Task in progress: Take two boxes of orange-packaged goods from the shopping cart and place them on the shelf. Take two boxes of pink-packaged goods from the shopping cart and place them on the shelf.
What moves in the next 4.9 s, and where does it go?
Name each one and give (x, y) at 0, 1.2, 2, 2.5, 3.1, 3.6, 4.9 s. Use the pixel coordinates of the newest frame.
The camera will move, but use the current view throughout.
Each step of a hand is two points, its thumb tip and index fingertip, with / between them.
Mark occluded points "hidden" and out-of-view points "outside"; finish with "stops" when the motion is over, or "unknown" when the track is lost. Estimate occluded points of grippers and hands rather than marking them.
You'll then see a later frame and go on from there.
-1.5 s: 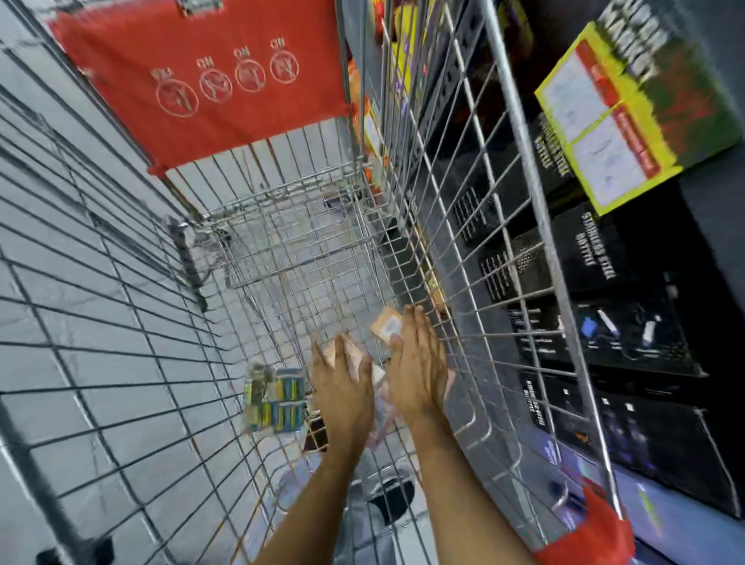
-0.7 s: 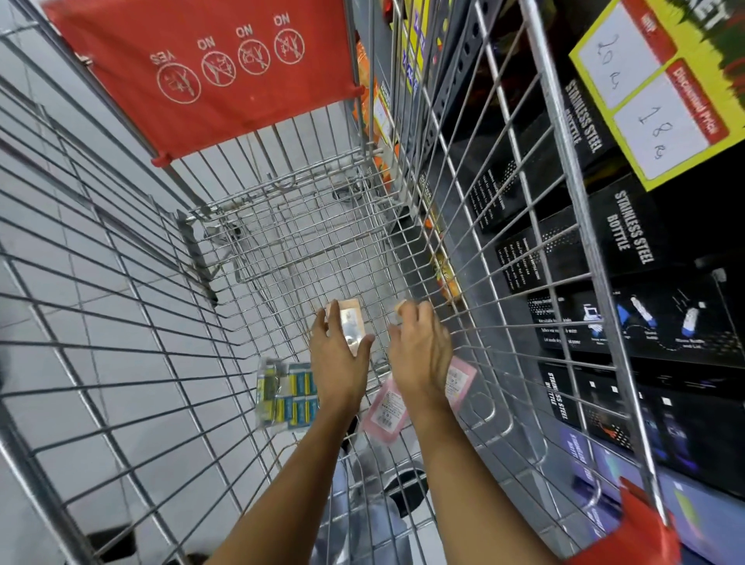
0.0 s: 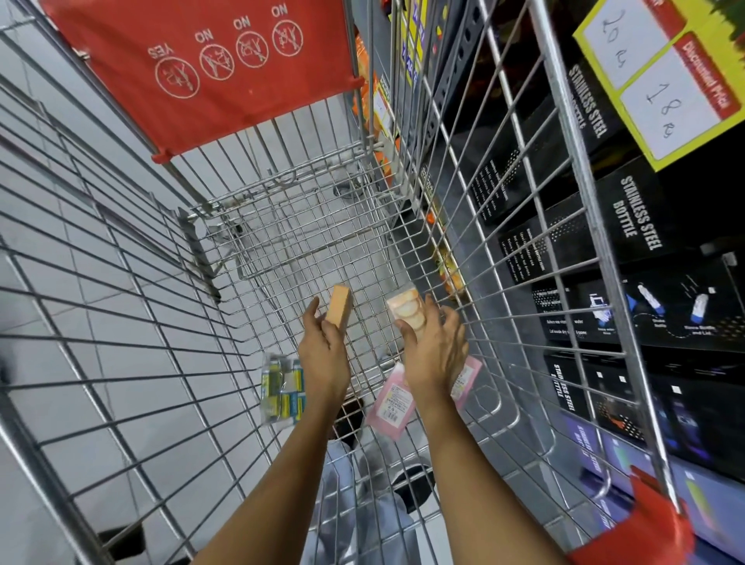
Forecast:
orange box: (338, 309) (338, 302) outside hidden hidden hidden hidden
pink box: (464, 380) (464, 380) (464, 380) (464, 380) (464, 380) (464, 380) (405, 386)
left hand: (319, 317)/(310, 297) (359, 316)/(310, 288) unknown

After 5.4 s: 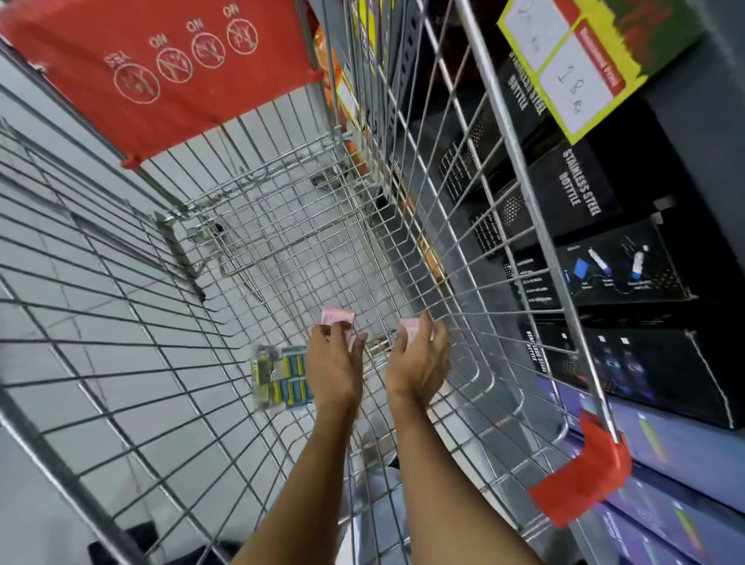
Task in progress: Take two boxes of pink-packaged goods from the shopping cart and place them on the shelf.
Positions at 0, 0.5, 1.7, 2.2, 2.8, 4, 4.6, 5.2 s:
pink box: (338, 322) (347, 319) (339, 319) (336, 308) (334, 306) hidden hidden hidden
pink box: (413, 332) (414, 334) (380, 332) (395, 325) (403, 320) hidden hidden hidden
left hand: (364, 332)/(342, 328) (359, 316)/(331, 294) (341, 309)/(323, 290) (356, 323)/(342, 287) (355, 315)/(330, 284) unknown
right hand: (402, 327)/(427, 309) (397, 339)/(438, 315) (367, 327)/(402, 321) (375, 326)/(400, 299) (382, 329)/(396, 300) unknown

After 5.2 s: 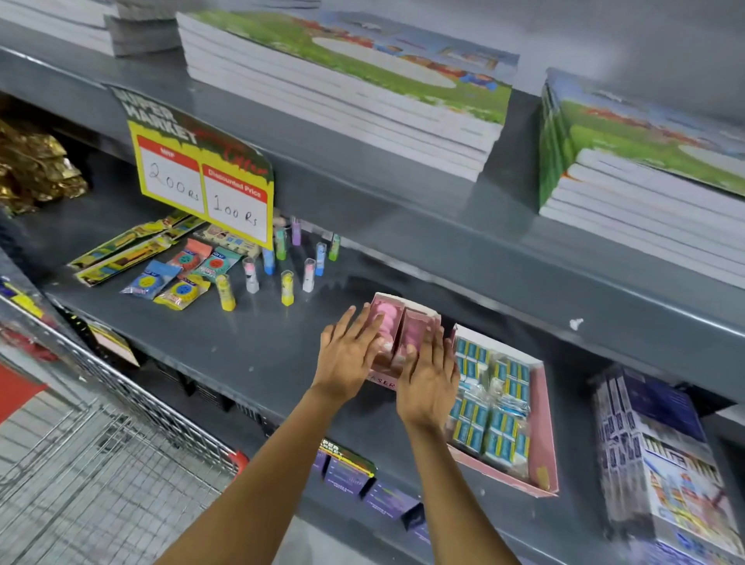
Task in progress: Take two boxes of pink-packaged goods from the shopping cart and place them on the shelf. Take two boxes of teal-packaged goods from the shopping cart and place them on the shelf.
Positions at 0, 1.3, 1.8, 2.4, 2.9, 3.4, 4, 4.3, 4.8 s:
teal striped pack: hidden hidden outside (106, 554) (103, 548) (106, 543) (47, 487) outside (259, 302)
teal striped pack: outside outside outside (163, 536) (194, 506) (194, 500) (146, 456) (102, 399) (330, 288)
left hand: (375, 337)/(378, 311) (47, 488)/(28, 472) outside (107, 535)/(93, 525) (111, 553)/(88, 541) (127, 550)/(92, 536) (85, 483)/(32, 484) (35, 402)/outside (293, 311)/(252, 286)
right hand: (412, 348)/(433, 325) (127, 456)/(128, 438) (92, 564)/(105, 537) (147, 523)/(154, 497) (170, 524)/(166, 497) (152, 522)/(176, 480) (108, 480)/(132, 439) (72, 428)/(98, 383) (307, 312)/(336, 293)

